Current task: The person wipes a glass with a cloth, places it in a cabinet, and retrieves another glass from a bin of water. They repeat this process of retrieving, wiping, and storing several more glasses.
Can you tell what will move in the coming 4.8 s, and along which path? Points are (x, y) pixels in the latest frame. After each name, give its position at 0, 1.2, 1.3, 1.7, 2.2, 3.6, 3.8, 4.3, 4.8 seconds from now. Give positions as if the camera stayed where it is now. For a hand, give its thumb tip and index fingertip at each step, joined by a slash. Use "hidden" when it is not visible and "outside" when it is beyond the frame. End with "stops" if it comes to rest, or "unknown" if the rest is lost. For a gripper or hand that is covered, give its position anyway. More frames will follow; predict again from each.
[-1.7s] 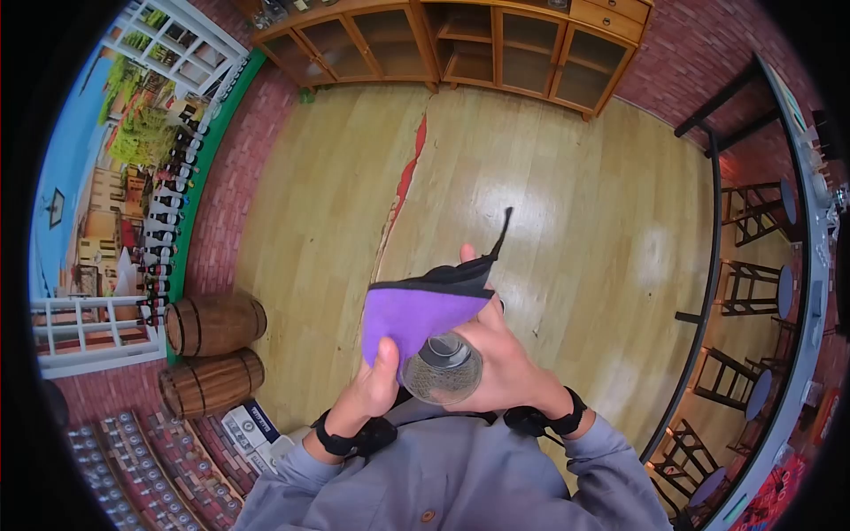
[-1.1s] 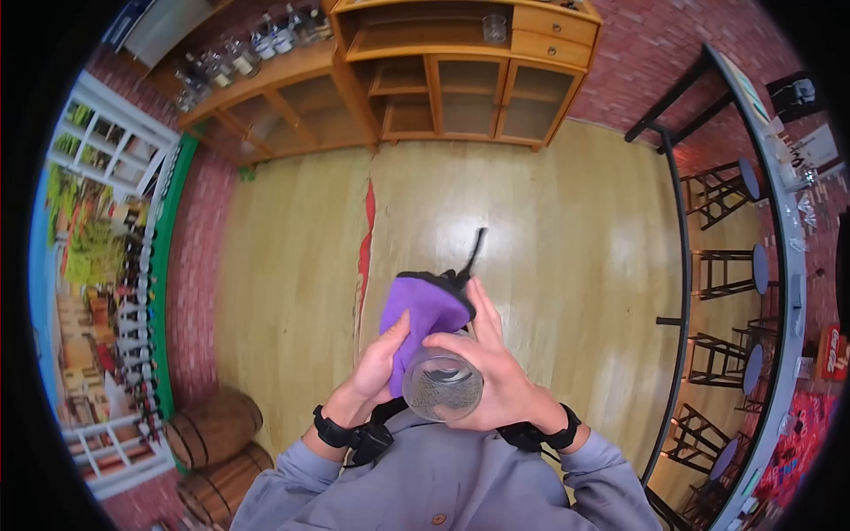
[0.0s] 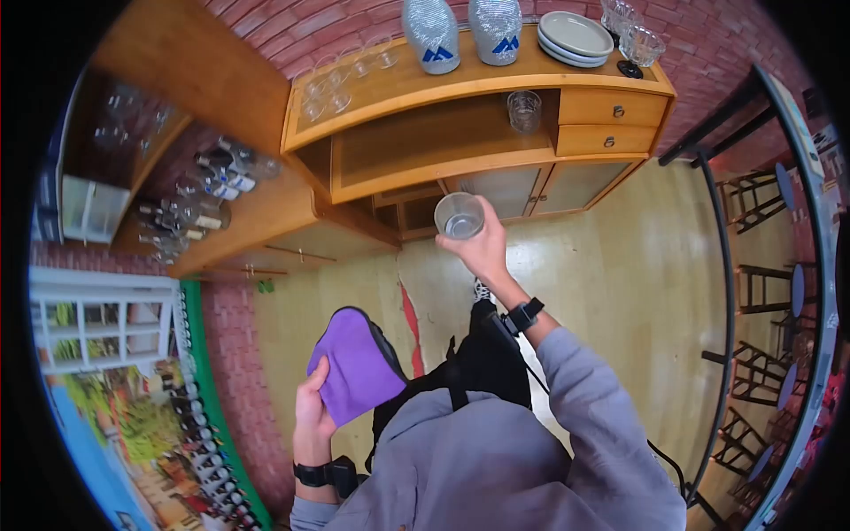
purple cloth with black trim: (356, 365) (313, 234) (322, 231) (334, 223) (325, 240) (336, 275) (336, 285) (323, 319) (370, 385)
smoky glass tumbler: (460, 216) (484, 113) (489, 110) (491, 110) (494, 107) (500, 102) stops
left hand: (321, 358)/(342, 347) (293, 208)/(305, 211) (304, 204)/(314, 208) (316, 195)/(327, 201) (307, 212)/(317, 219) (312, 253)/(326, 256) (310, 266)/(324, 266) (290, 306)/(306, 299) (347, 382)/(365, 365)
right hand: (441, 236)/(468, 199) (469, 121)/(504, 114) (469, 127)/(499, 121) (468, 116)/(479, 118) (474, 105)/(471, 119) (506, 124)/(508, 134) (503, 125)/(504, 133) (487, 163)/(487, 172) (395, 381)/(391, 374)

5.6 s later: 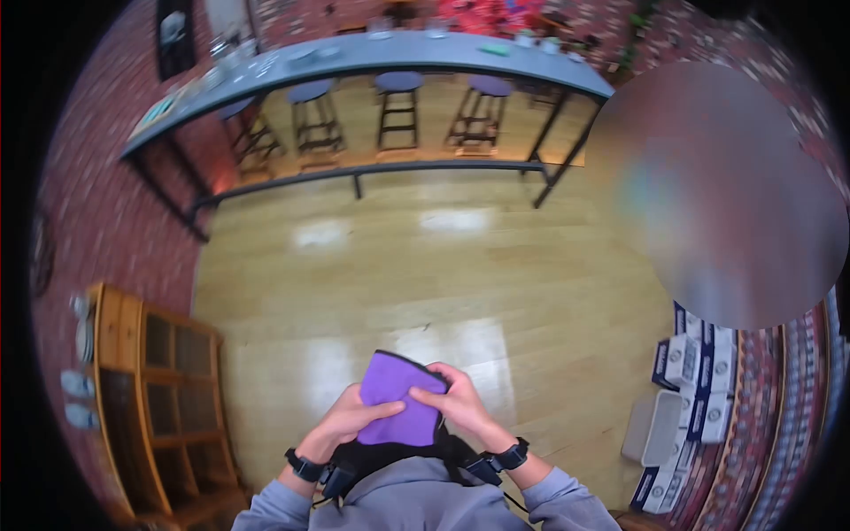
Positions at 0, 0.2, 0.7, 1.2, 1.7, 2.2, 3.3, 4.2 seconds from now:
purple cloth with black trim: (401, 400) (464, 345) (599, 201) (641, 194) (675, 191) (688, 169) (690, 154) (693, 163)
left hand: (401, 405)/(405, 392) (453, 349)/(456, 338) (596, 191)/(597, 197) (642, 191)/(640, 194) (677, 181)/(674, 187) (688, 166)/(688, 171) (692, 148)/(685, 151) (695, 161)/(691, 162)
right hand: (413, 390)/(416, 378) (481, 335)/(489, 318) (615, 206)/(621, 206) (650, 214)/(654, 213) (689, 214)/(686, 213) (695, 169)/(690, 172) (709, 199)/(713, 206) (711, 191)/(712, 199)

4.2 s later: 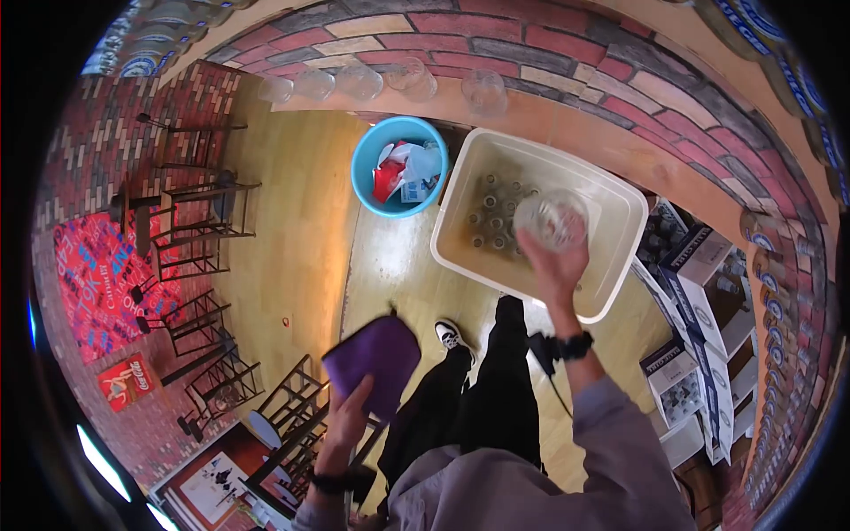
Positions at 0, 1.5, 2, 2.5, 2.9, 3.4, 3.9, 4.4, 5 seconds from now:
purple cloth with black trim: (373, 365) outside outside outside outside outside outside outside outside
clear cut-glass tumbler: (551, 222) outside outside outside outside outside outside stops
left hand: (366, 377)/(368, 360) outside outside outside outside outside outside outside outside
right hand: (529, 237)/(559, 205) outside outside outside outside outside outside outside outside

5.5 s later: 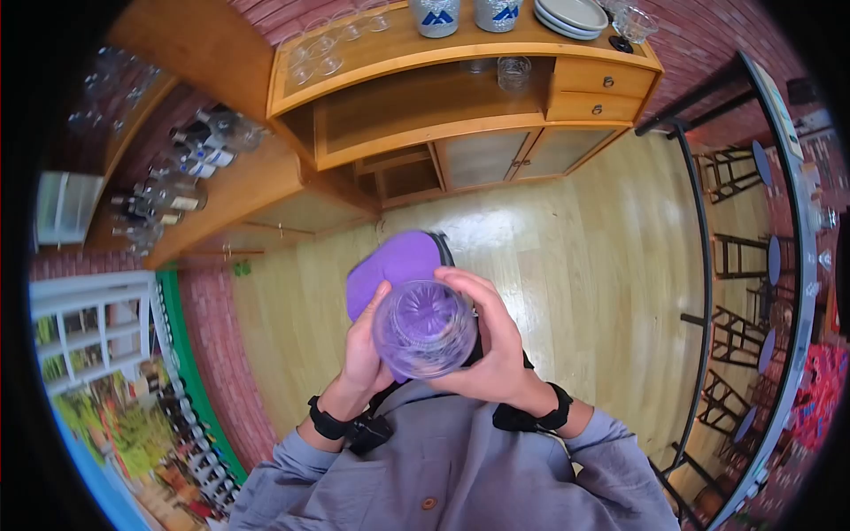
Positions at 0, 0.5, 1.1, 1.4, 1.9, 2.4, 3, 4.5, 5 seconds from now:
purple cloth with black trim: (392, 272) (317, 139) (328, 140) (330, 136) (348, 111) (357, 153) (342, 157) (351, 221) (351, 220)
clear cut-glass tumbler: (424, 328) (301, 183) (297, 129) (335, 93) (377, 99) (359, 114) (464, 107) (487, 83) (486, 84)
left hand: (382, 292)/(415, 285) (292, 163)/(343, 152) (326, 136)/(362, 148) (338, 133)/(370, 135) (346, 116)/(379, 115) (375, 127)/(400, 138) (344, 132)/(363, 141) (346, 201)/(356, 206) (345, 201)/(355, 207)
right hand: (422, 366)/(450, 279) (314, 247)/(334, 165) (309, 188)/(351, 93) (338, 163)/(384, 85) (351, 158)/(405, 93) (358, 178)/(366, 103) (440, 134)/(475, 101) (465, 90)/(500, 88) (469, 92)/(499, 87)

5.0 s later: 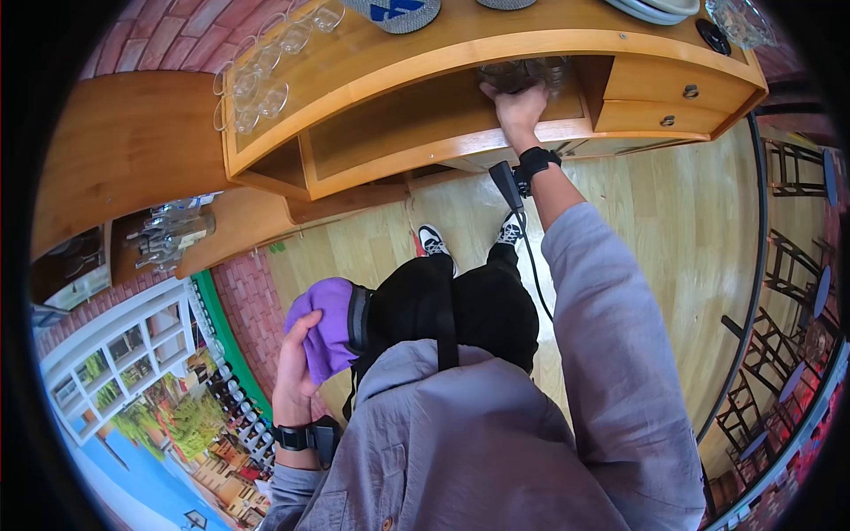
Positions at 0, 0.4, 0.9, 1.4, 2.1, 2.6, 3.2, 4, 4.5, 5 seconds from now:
purple cloth with black trim: (329, 327) (326, 308) (390, 389) (509, 503) outside outside outside outside outside outside
left hand: (318, 312)/(336, 298) (319, 317)/(329, 304) (381, 414)/(399, 385) (507, 507)/(517, 495) outside outside outside outside outside outside
right hand: (483, 85)/(527, 74) (482, 127)/(512, 118) (428, 400)/(418, 373) (508, 515)/(532, 504) outside outside outside outside outside outside

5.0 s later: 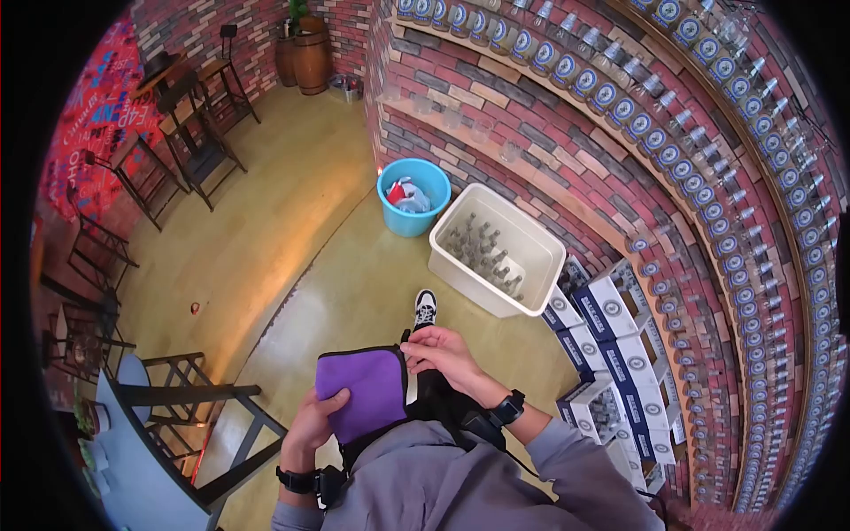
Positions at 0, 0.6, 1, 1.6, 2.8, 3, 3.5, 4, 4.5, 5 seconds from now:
purple cloth with black trim: (363, 392) (391, 231) (401, 188) (410, 196) (493, 215) (533, 284) (595, 514) outside outside outside
clear cut-glass tumbler: (510, 154) (510, 154) (510, 154) (510, 151) (476, 214) (521, 276) (589, 525) outside hidden hidden
left hand: (347, 389)/(354, 374) (382, 221)/(377, 224) (395, 175)/(386, 183) (405, 184)/(393, 193) (475, 185)/(489, 215) (514, 250)/(529, 276) (599, 496)/(591, 515) outside outside unknown
right hand: (407, 348)/(409, 343) (488, 185)/(500, 189) (501, 156)/(513, 164) (501, 145)/(516, 150) (460, 228)/(492, 191) (497, 289)/(546, 253) (566, 530)/(614, 520) outside unknown

